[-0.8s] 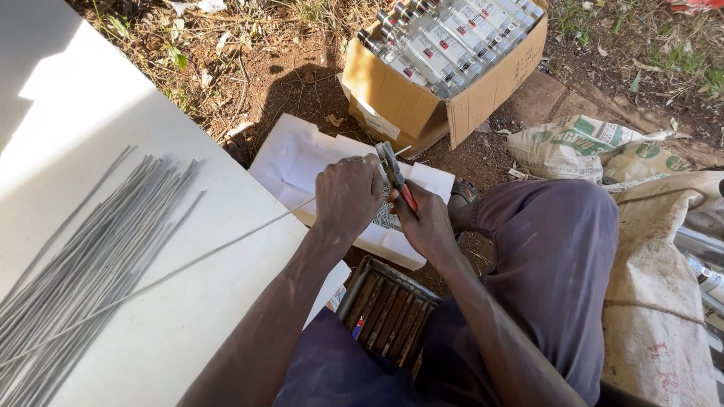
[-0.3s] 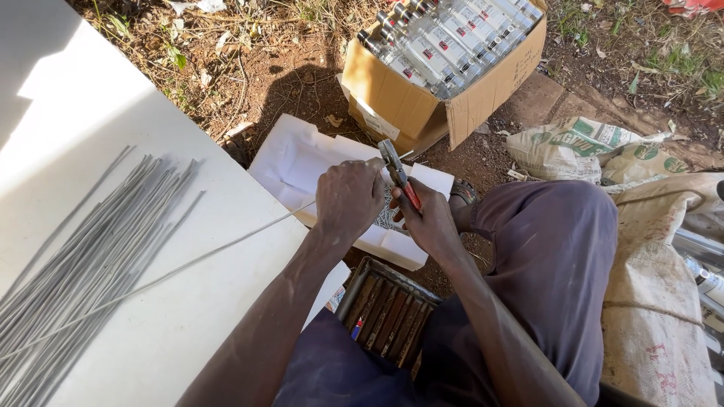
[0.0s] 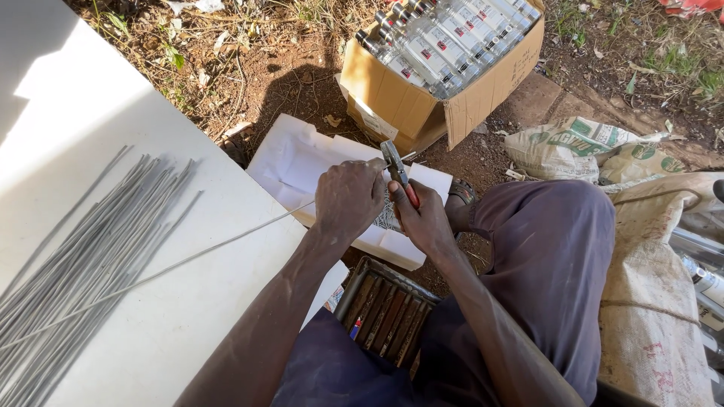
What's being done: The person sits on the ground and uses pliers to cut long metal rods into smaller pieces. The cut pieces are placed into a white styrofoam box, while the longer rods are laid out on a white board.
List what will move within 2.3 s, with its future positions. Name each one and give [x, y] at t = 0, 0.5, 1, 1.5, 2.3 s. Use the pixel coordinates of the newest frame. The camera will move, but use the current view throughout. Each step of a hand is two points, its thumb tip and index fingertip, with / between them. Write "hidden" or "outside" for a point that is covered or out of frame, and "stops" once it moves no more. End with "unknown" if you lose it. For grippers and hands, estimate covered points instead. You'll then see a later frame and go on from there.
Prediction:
red-handled pliers: [399, 174] [396, 181] [391, 190] [402, 176] [403, 189]
left hand: [375, 173]/[373, 190] [368, 175]/[376, 180] [367, 162]/[369, 163] [363, 173]/[365, 178] [362, 174]/[365, 172]

